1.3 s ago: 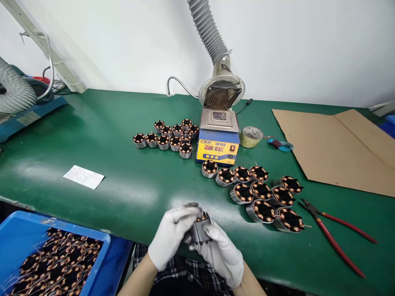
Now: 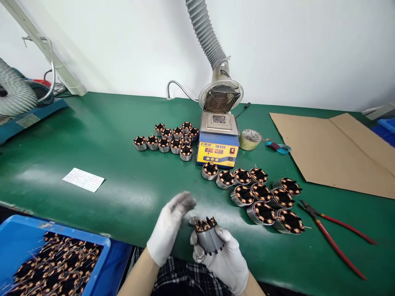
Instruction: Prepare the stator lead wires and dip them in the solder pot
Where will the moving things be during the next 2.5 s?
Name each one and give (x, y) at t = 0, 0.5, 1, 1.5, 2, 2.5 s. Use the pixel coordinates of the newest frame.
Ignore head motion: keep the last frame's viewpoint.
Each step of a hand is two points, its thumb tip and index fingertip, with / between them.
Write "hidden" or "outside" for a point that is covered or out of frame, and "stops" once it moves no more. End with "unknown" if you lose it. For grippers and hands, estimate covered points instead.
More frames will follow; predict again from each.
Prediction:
copper-wound motor stator: (208, 234) (193, 232) (192, 229) stops
left hand: (193, 204)/(192, 197) (194, 208)/(195, 203) (187, 210)/(186, 201) (187, 213)/(186, 213) (185, 197)/(187, 196) (180, 204)/(186, 203)
right hand: (215, 226)/(196, 226) (184, 236)/(190, 221) (181, 232)/(189, 221) (182, 229)/(188, 221) (182, 229)/(189, 221) (183, 231)/(191, 218)

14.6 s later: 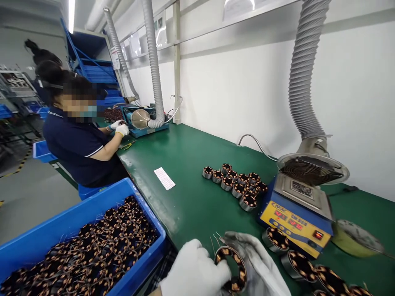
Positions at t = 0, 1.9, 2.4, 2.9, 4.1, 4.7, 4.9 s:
copper-wound motor stator: (248, 201) (248, 201) (248, 201) (247, 239) outside outside outside
left hand: (226, 280)/(217, 273) outside (232, 220)/(231, 214) (245, 253)/(245, 246) (270, 277)/(267, 280) (266, 289)/(261, 283) (256, 248)/(250, 252)

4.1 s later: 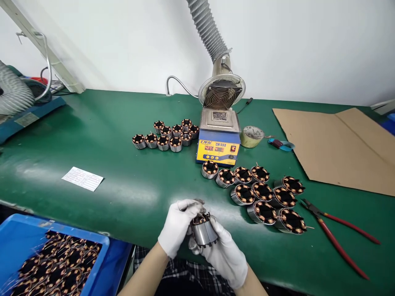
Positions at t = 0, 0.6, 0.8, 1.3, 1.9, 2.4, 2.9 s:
copper-wound motor stator: (203, 229) (207, 230) (208, 231) (199, 225) (193, 227) (192, 231) (192, 228)
left hand: (204, 207)/(205, 208) (203, 217)/(201, 213) (186, 197)/(188, 198) (182, 198)/(182, 192) (188, 209)/(185, 203) (194, 214)/(192, 201) (191, 209)/(188, 206)
right hand: (210, 216)/(197, 219) (211, 213)/(197, 220) (211, 214)/(195, 225) (187, 234)/(196, 212) (182, 230)/(190, 219) (183, 230)/(189, 218) (183, 230)/(190, 221)

